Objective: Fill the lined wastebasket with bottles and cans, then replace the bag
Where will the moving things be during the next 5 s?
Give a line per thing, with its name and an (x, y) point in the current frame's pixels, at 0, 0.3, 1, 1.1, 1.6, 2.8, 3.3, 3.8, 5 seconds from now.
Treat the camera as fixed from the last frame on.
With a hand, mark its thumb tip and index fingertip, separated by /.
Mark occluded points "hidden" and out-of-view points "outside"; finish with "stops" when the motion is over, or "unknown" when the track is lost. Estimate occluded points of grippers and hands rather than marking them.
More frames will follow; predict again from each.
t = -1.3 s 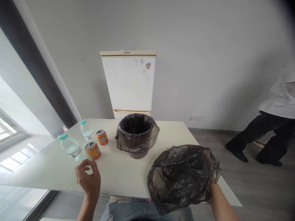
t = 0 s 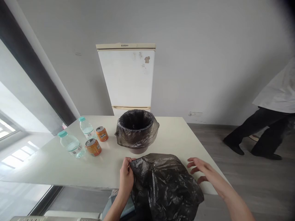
black plastic trash bag: (165, 186) (174, 185) (186, 170) (185, 170) (188, 168) (179, 153) (182, 155) (181, 156) (178, 153)
left hand: (131, 166)/(133, 164) (135, 161)/(135, 160) (165, 151)/(163, 150) (158, 147)/(158, 146) (182, 171)/(178, 157) (178, 167)/(179, 157) (176, 149)/(171, 140) (167, 145)/(160, 138) (161, 160)/(161, 151)
right hand: (190, 162)/(188, 163) (196, 158)/(193, 159) (203, 140)/(201, 140) (203, 140)/(203, 139) (203, 141)/(203, 140) (198, 140)/(194, 137) (179, 147)/(177, 140) stops

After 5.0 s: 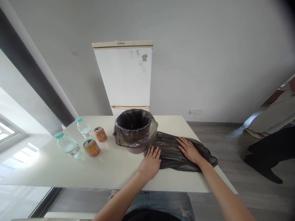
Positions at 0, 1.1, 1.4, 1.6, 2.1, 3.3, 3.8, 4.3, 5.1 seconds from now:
black plastic trash bag: (177, 153) (178, 152) (178, 152) (179, 153) (181, 155) (181, 162) (185, 165) stops
left hand: (161, 160)/(161, 150) (157, 160)/(159, 151) (157, 160)/(158, 151) (160, 160)/(159, 150) (163, 173)/(163, 162) (153, 155)/(154, 157) (152, 160)/(148, 152) (181, 178)/(176, 151) (174, 169)/(171, 149)
right hand: (179, 147)/(176, 140) (193, 150)/(192, 141) (192, 152)/(191, 142) (194, 153)/(192, 143) (206, 160)/(200, 154) (213, 163)/(209, 165) (201, 159)/(200, 159) (200, 154)/(198, 144) (214, 154)/(205, 151)

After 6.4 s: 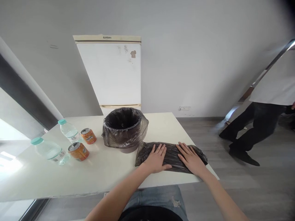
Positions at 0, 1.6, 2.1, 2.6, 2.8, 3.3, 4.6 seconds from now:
black plastic trash bag: (172, 157) (181, 151) (164, 152) (163, 150) (159, 151) (156, 152) (162, 153)
left hand: (172, 167)/(167, 148) (152, 162)/(154, 149) (153, 164)/(154, 150) (148, 159)/(153, 146) (150, 157)/(152, 149) (146, 156)/(149, 148) (155, 166)/(161, 160)
right hand: (178, 156)/(176, 145) (208, 141)/(210, 141) (168, 144)/(168, 137) (151, 159)/(152, 144) (160, 152)/(158, 140) (158, 154)/(157, 144) (172, 143)/(172, 141)

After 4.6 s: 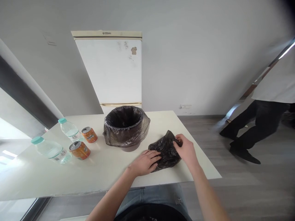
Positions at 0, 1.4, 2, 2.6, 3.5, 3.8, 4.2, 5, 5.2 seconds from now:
black plastic trash bag: (165, 152) (151, 151) (153, 153) (154, 153) (153, 155) (154, 143) (155, 156) (159, 155) (159, 155)
left hand: (158, 165)/(163, 158) (146, 150)/(151, 147) (151, 156)/(149, 144) (151, 155)/(150, 143) (143, 153)/(147, 151) (146, 147)/(151, 145) (146, 153)/(153, 149) (156, 156)/(158, 147) (156, 156)/(158, 147)
right hand: (174, 142)/(174, 140) (151, 155)/(148, 145) (155, 156)/(152, 144) (159, 153)/(154, 144) (158, 156)/(153, 151) (160, 147)/(156, 145) (162, 161)/(156, 156) (161, 165)/(156, 152) (158, 166)/(156, 152)

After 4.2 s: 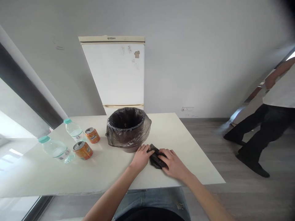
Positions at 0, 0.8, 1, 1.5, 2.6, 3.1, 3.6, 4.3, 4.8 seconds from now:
black plastic trash bag: (157, 157) (160, 157) (160, 157) (161, 150) (177, 145) (179, 147) (184, 151) stops
wastebasket lined with a black bag: (129, 130) (129, 130) (129, 130) (129, 130) (129, 130) (129, 130) (129, 130) (137, 130) (137, 130)
left hand: (148, 154)/(154, 151) (157, 158)/(160, 149) (157, 158)/(160, 149) (152, 158)/(156, 146) (147, 154)/(152, 155) (120, 156)/(125, 155) (116, 141)/(118, 139) (118, 142)/(118, 144) (118, 142)/(117, 145)
right hand: (163, 163)/(158, 158) (163, 167)/(158, 154) (160, 168)/(158, 153) (157, 160)/(153, 147) (178, 150)/(175, 142) (180, 149)/(180, 144) (150, 153)/(150, 142) (157, 138)/(155, 138) (155, 137)/(154, 138)

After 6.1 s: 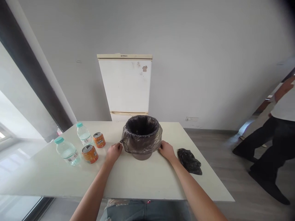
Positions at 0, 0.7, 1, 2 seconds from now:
clear water bottle with teal cap: (68, 152) (68, 152) (68, 152) (59, 145)

